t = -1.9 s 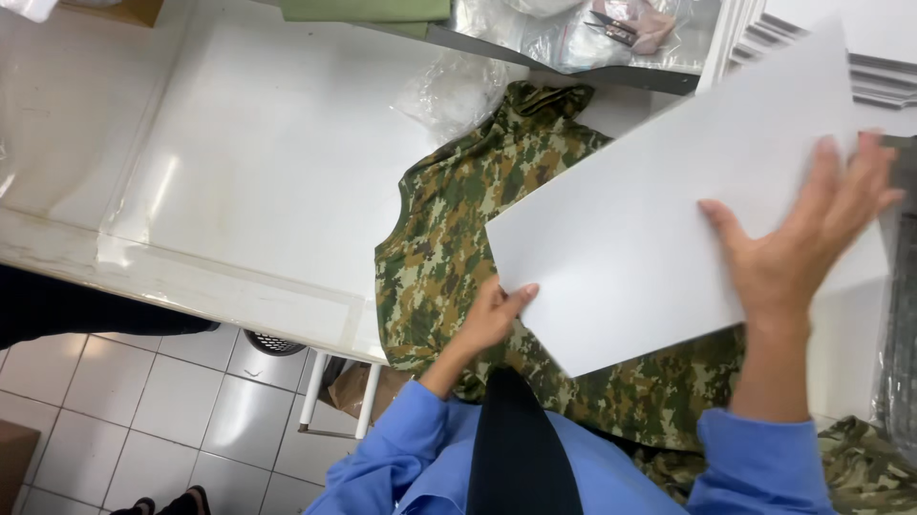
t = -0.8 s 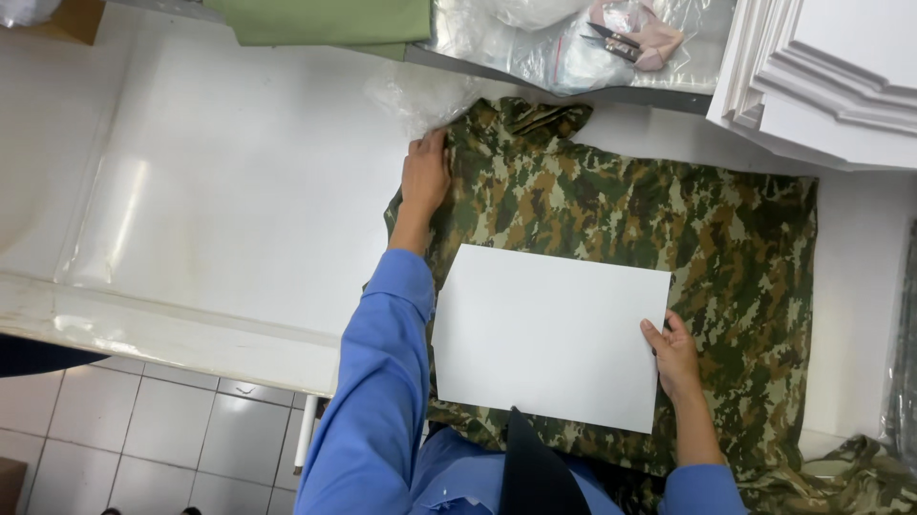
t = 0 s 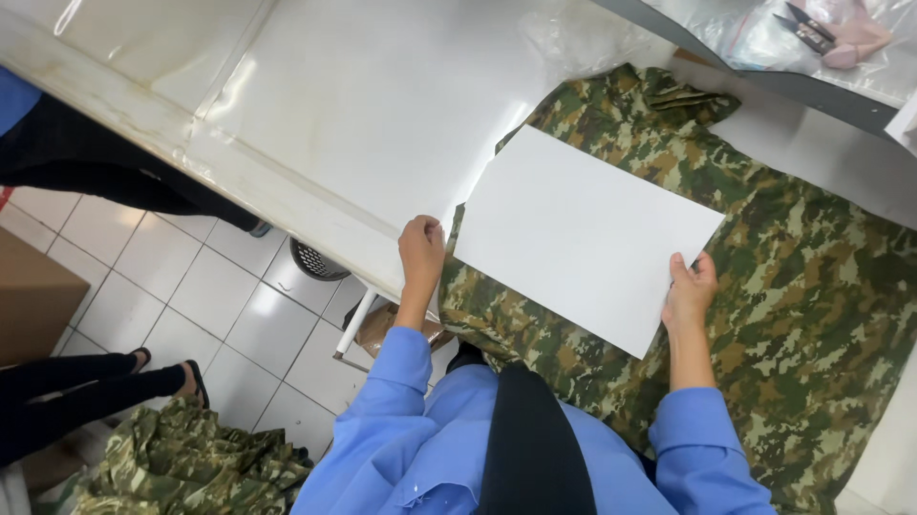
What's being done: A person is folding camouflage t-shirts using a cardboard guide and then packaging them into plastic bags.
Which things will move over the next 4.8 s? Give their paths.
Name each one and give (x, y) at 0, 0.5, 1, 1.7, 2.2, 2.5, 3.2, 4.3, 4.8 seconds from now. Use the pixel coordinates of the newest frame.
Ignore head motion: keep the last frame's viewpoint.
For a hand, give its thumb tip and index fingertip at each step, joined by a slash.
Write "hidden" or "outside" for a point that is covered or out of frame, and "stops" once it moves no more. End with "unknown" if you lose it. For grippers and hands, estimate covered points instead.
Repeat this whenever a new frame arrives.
white cardboard guide sheet: (582, 239) (587, 234) (576, 232) (573, 230) (491, 181) stops
camouflage t-shirt: (709, 286) (696, 282) (698, 283) (699, 288) (728, 294) (730, 279) (732, 277) (733, 279) (737, 270)
left hand: (439, 237)/(439, 233) (455, 249)/(453, 253) (453, 254)/(451, 257) (449, 253)/(441, 251) (519, 257)/(508, 262) (510, 247)/(507, 246) (495, 228)/(495, 238) (617, 206)/(611, 191) (704, 86)/(708, 74)
right hand: (679, 255)/(691, 247) (670, 262)/(686, 259) (656, 262)/(693, 254) (655, 268)/(692, 255) (575, 353)/(571, 340) (702, 421)/(714, 387) (850, 457)/(864, 450) (795, 355)/(817, 342) outside

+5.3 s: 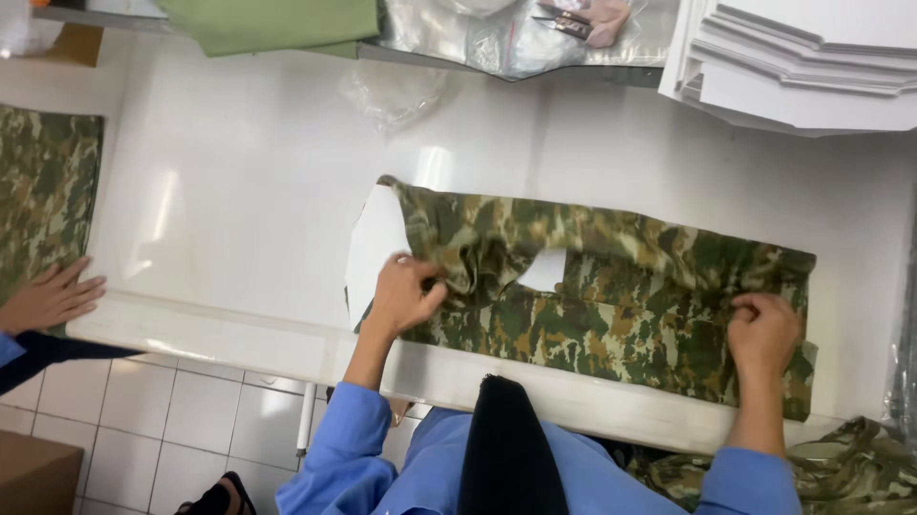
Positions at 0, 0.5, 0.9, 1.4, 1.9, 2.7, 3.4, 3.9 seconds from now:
camouflage t-shirt: (595, 293) (586, 298) (579, 297) (580, 297) (584, 300) (574, 289) (533, 292) (539, 291)
left hand: (439, 292)/(445, 294) (391, 292)/(385, 286) (400, 274)/(402, 276) (405, 290)/(407, 293) (386, 295)/(376, 286) (394, 264)/(394, 271) (394, 269)/(392, 268) (397, 272)/(395, 270)
right hand: (753, 320)/(734, 312) (400, 296)/(401, 282) (413, 303)/(406, 289) (414, 298)/(412, 284) (415, 300)/(412, 284) (406, 309)/(400, 283) (381, 105)/(376, 106) (378, 138)/(380, 136)

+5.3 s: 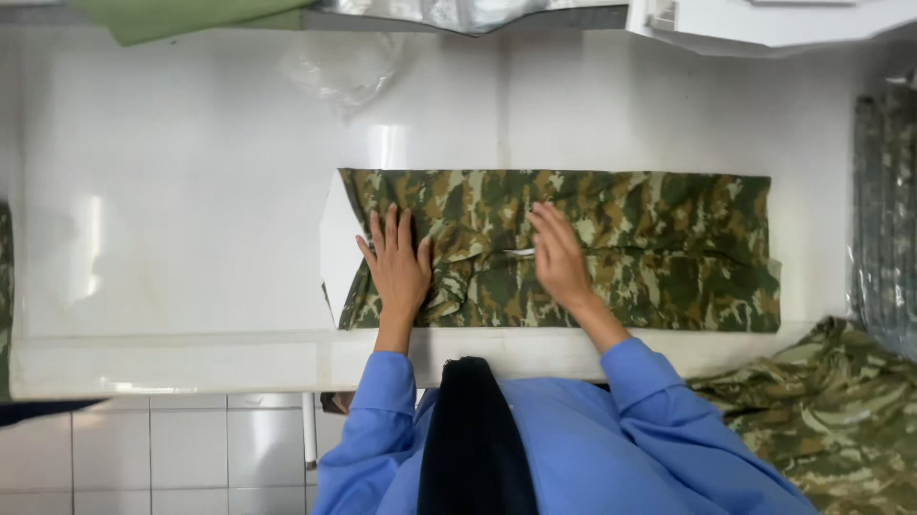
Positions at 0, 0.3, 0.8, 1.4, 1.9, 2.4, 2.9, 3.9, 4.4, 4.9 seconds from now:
camouflage t-shirt: (559, 250) (559, 250) (571, 253) (570, 249) (581, 251) (570, 248) (704, 272) (508, 243) (499, 247) (498, 246)
left hand: (427, 245)/(410, 220) (473, 250)/(454, 220) (506, 253)/(522, 256) (522, 266)/(518, 263) (518, 259)/(520, 257) (529, 273)/(530, 259) (619, 275)/(623, 267) (476, 307)/(476, 313) (430, 258)/(423, 261) (411, 208)/(407, 210)
right hand: (540, 243)/(529, 222) (727, 264)/(739, 241) (785, 227)/(788, 207) (766, 257)/(778, 242) (815, 233)/(819, 231) (783, 250)/(805, 251) outside (603, 272)/(618, 264) (567, 260)/(576, 260) (543, 150)/(542, 146)

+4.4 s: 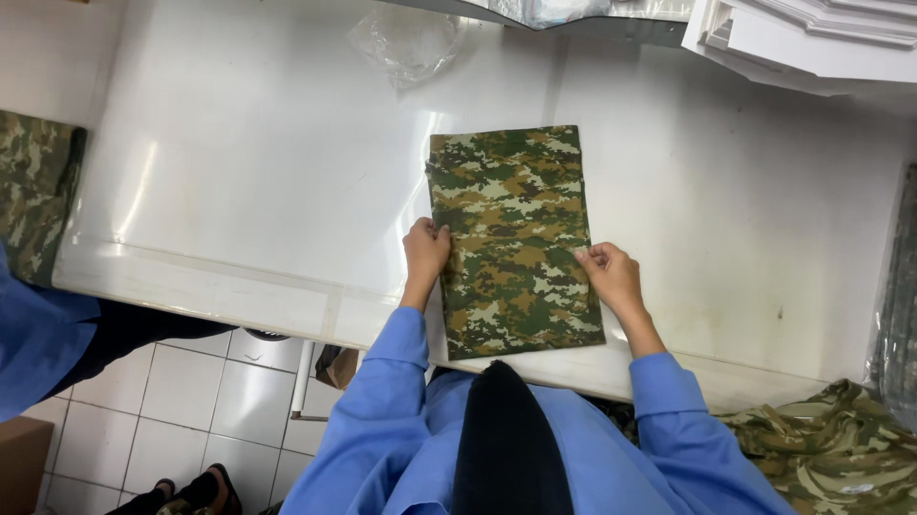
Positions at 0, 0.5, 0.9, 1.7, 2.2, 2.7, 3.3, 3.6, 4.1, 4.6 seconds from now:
white cardboard guide sheet: (528, 220) (528, 220) (528, 220) (528, 220) (528, 220) (503, 128) (420, 156) (453, 285) (560, 342) (560, 342)
camouflage t-shirt: (516, 240) (515, 239) (515, 238) (512, 230) (511, 235) (525, 260) (483, 234) (542, 214) (564, 228) (545, 239)
left hand: (449, 234)/(442, 236) (440, 182)/(436, 184) (433, 168)/(434, 178) (436, 162)/(434, 157) (438, 149)/(434, 147) (443, 178)/(442, 173) (375, 215)/(375, 216) (506, 349)/(502, 350) (528, 338)/(545, 311) (620, 368)/(641, 333)
right hand: (580, 262)/(588, 265) (576, 151)/(576, 147) (560, 142)/(565, 138) (565, 139)/(565, 135) (558, 129)/(557, 128) (571, 154)/(570, 152) (571, 244)/(579, 240) (612, 264)/(617, 256) (610, 306)/(636, 280) (632, 167)/(626, 174)

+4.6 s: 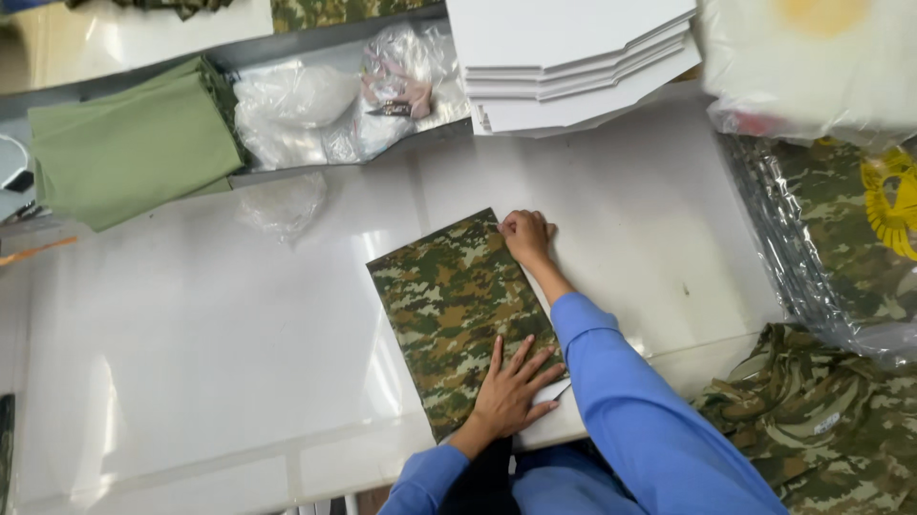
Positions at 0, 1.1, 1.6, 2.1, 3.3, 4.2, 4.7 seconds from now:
clear plastic bag with yellow emblem: hidden (845, 12) (826, 2) (876, 30) (482, 334) (442, 300) (437, 307)
left hand: (562, 414)/(568, 373) (556, 411)/(560, 375) (543, 396)/(553, 365) (527, 371)/(535, 344) (386, 378)/(370, 365) (415, 372)/(423, 373) (416, 376)/(419, 371)
right hand: (504, 233)/(502, 240) (791, 96)/(790, 80) (749, 76)/(748, 69) (859, 12)/(847, 16) (552, 329)/(584, 298) (431, 396)/(424, 384) (418, 399)/(419, 386)

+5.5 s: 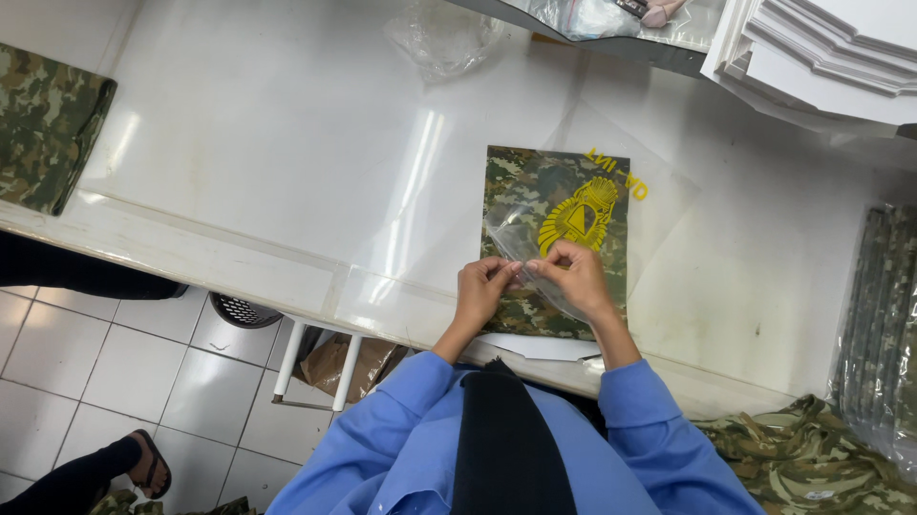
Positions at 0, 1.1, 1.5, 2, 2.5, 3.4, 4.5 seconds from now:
clear plastic bag with yellow emblem: (580, 217) (637, 214) (621, 202) (583, 199) (576, 149) (543, 77) (568, 99)
left hand: (522, 269)/(522, 274) (589, 267)/(598, 264) (569, 310)/(579, 297) (557, 338)/(557, 318) (535, 249)/(533, 219) (511, 155)/(498, 139) (657, 185)/(655, 185)
right hand: (531, 271)/(546, 279) (586, 306)/(599, 287) (553, 291)/(567, 250) (555, 326)/(543, 293) (620, 255)/(640, 228) (568, 151)/(574, 108) (639, 216)/(630, 216)

